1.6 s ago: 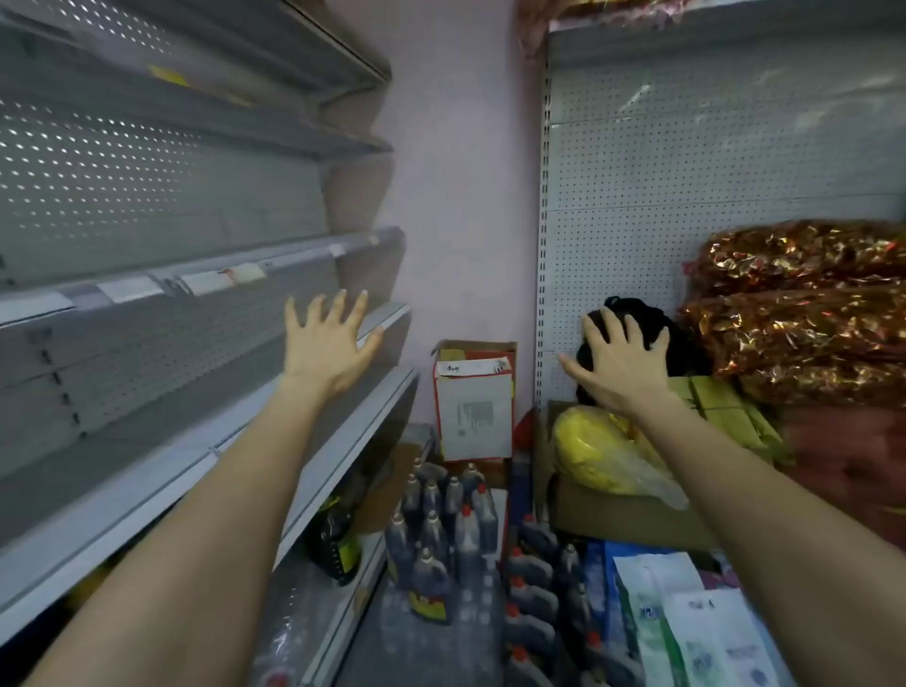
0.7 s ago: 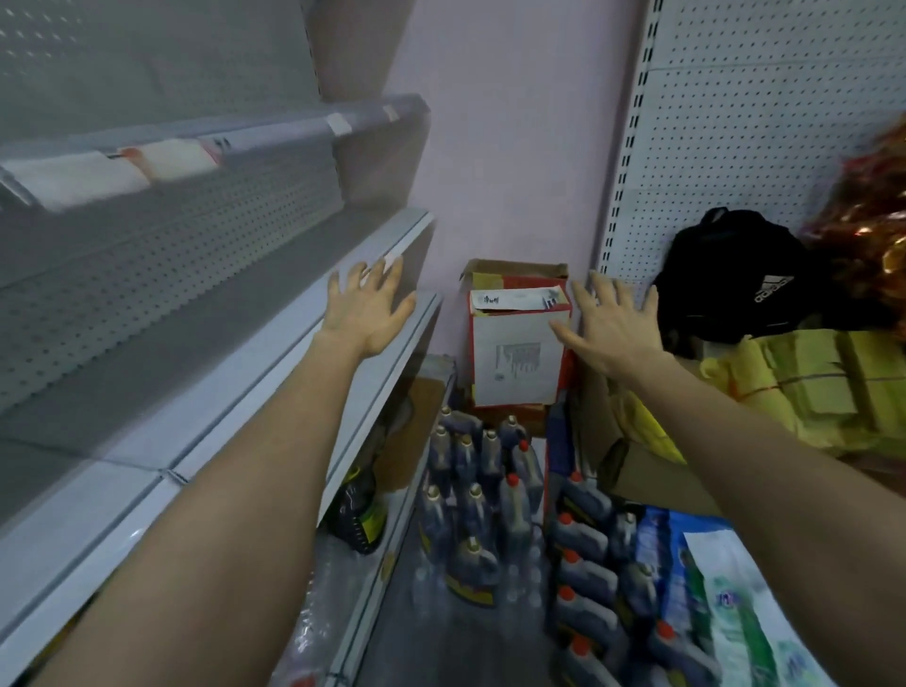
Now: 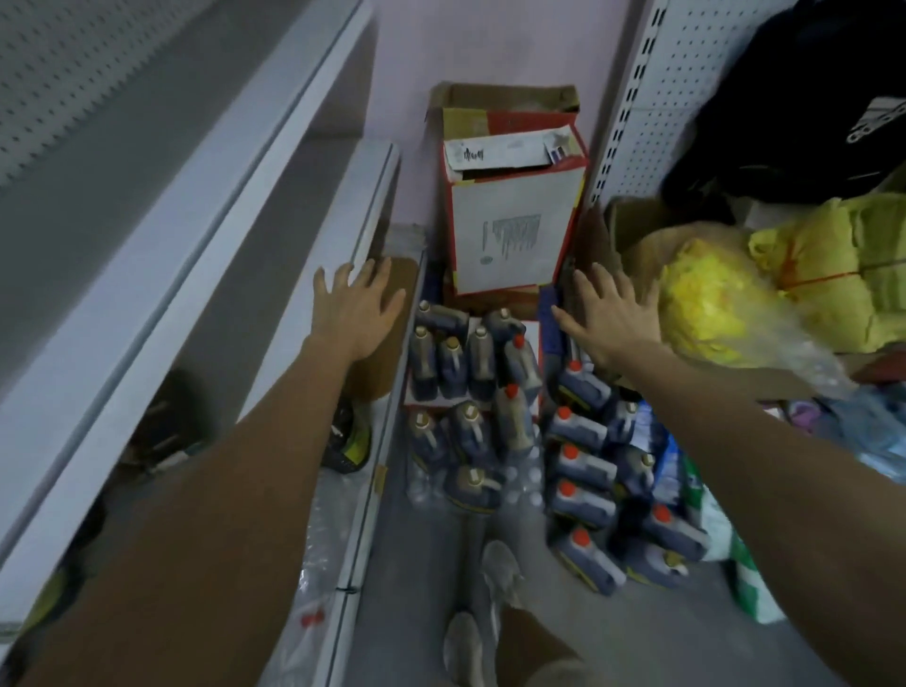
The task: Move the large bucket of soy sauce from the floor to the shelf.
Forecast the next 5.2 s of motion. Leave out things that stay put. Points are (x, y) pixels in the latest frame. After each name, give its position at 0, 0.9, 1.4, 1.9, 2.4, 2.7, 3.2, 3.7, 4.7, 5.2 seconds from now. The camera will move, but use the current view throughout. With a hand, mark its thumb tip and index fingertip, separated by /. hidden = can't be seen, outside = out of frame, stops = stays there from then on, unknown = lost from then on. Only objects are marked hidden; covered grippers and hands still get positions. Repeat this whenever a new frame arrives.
gold-capped soy sauce jug: (473, 489) (473, 489) (473, 489) (478, 483) (482, 476) (481, 434) (469, 308) (427, 118) hidden hidden
left hand: (398, 289)/(384, 256) (459, 430)/(444, 426) (469, 494)/(464, 461) (466, 476)/(468, 452) (473, 462)/(472, 443) (471, 447)/(462, 402) (445, 335)/(429, 278) (418, 151)/(360, 63) unknown
right hand: (554, 306)/(578, 266) (504, 441)/(521, 427) (489, 506)/(497, 482) (485, 479)/(484, 475) (485, 462)/(485, 459) (488, 416)/(488, 415) (482, 262)/(486, 269) outside unknown

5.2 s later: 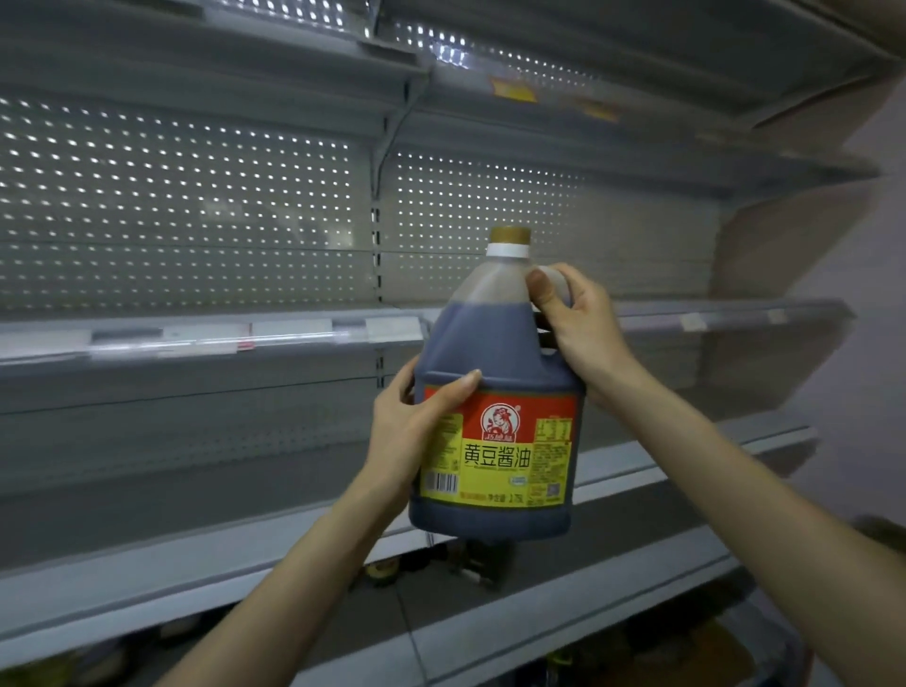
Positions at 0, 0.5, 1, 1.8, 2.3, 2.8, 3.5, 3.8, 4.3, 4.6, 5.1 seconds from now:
gold-capped soy sauce jug: (498, 399) (92, 437) outside outside outside outside outside outside stops
left hand: (481, 383)/(456, 363) (9, 422)/(59, 385) outside outside outside outside outside outside outside outside outside
right hand: (526, 268)/(519, 287) (134, 263)/(134, 285) outside outside outside outside outside outside outside outside outside/(68, 380)

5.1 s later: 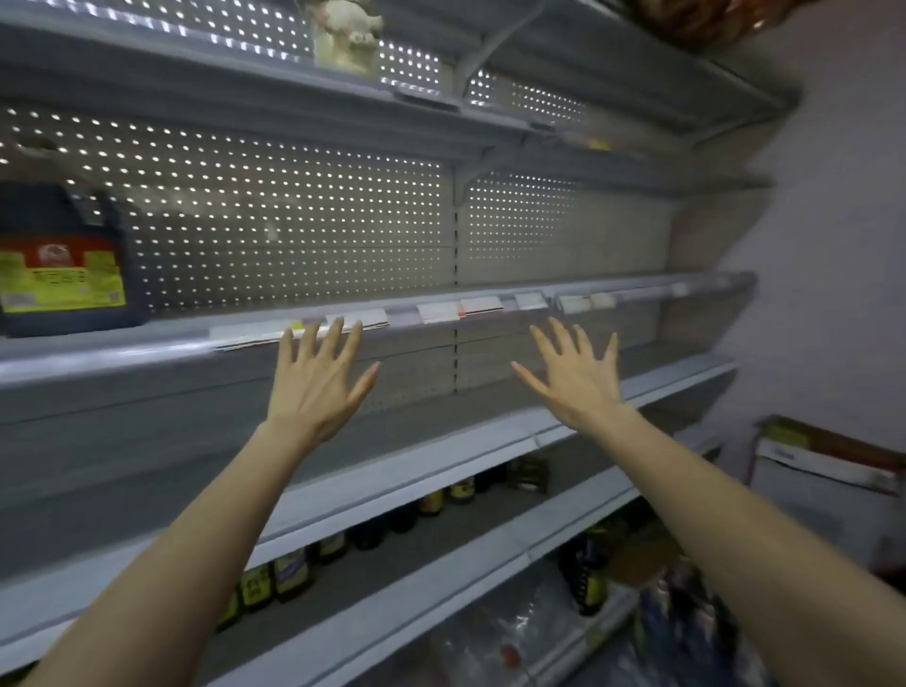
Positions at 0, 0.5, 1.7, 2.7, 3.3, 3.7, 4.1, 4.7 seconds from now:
red-capped square soy sauce jug: hidden (753, 673) (753, 673) (753, 673) (753, 673) (751, 667) (753, 671) (795, 590)
left hand: (380, 363)/(355, 325) (577, 406)/(573, 365) (694, 415)/(689, 397) (723, 492)/(723, 484) (722, 579)/(721, 572) (733, 606)/(731, 596) (735, 605)/(736, 593) (769, 569)/(779, 559)
right hand: (518, 362)/(533, 319) (706, 440)/(735, 410) (812, 454)/(840, 443) (794, 539)/(819, 542) (757, 633)/(774, 653) (757, 651)/(752, 649) (763, 651)/(759, 655) (793, 557)/(804, 569)

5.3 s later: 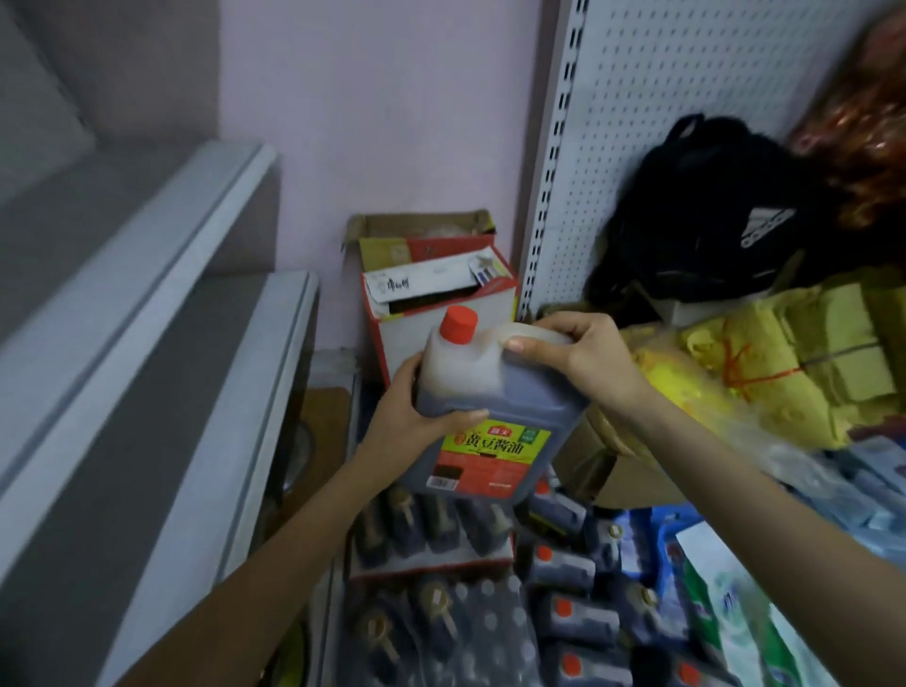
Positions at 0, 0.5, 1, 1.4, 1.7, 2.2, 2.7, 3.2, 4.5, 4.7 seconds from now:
red-capped square soy sauce jug: (491, 414) (377, 269) outside hidden hidden hidden hidden hidden hidden hidden
left hand: (486, 415)/(449, 353) (328, 212)/(286, 167) unknown
right hand: (504, 342)/(517, 346) outside/(402, 64) unknown

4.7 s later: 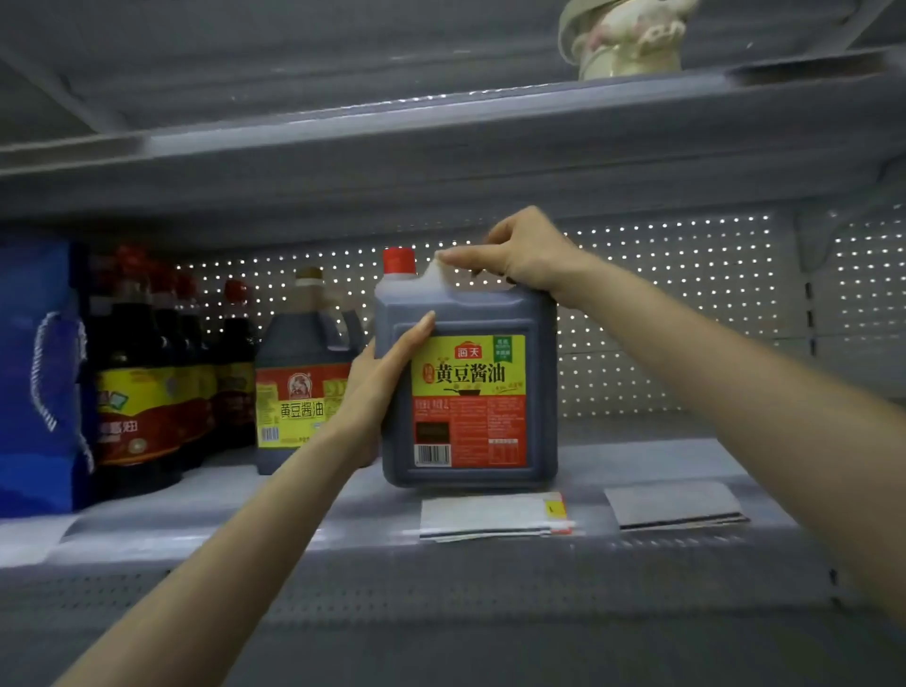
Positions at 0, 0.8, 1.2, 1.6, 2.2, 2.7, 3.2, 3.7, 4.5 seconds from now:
red-capped square soy sauce jug: (467, 377) (450, 384) (449, 383) (445, 383) (445, 383) (445, 383) hidden hidden hidden
left hand: (435, 327)/(433, 330) (425, 345)/(418, 366) (378, 373)/(355, 332) (333, 453)/(327, 387) (398, 518)/(376, 432) (817, 607)/(701, 492) outside outside unknown
right hand: (434, 255)/(472, 278) (426, 286)/(447, 303) (479, 329)/(495, 307) (523, 423)/(549, 364) (803, 536)/(814, 435) outside unknown

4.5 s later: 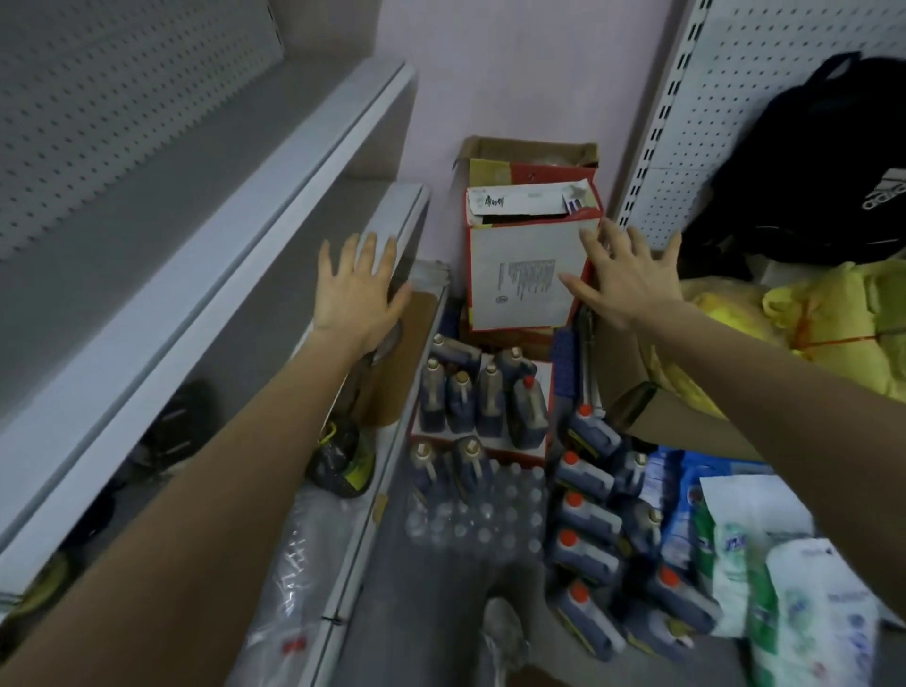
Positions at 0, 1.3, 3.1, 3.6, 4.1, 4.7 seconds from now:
gold-capped soy sauce jug: (474, 469) (474, 469) (504, 460) (513, 437) (496, 305) (473, 91)
left hand: (409, 277)/(389, 230) (448, 404)/(440, 389) (497, 452)/(502, 444) (513, 430)/(501, 416) (500, 301)/(477, 283) (476, 82)/(429, 51)
right hand: (560, 274)/(586, 223) (496, 418)/(517, 400) (539, 437)/(532, 443) (545, 398)/(540, 405) (527, 246)/(523, 258) outside

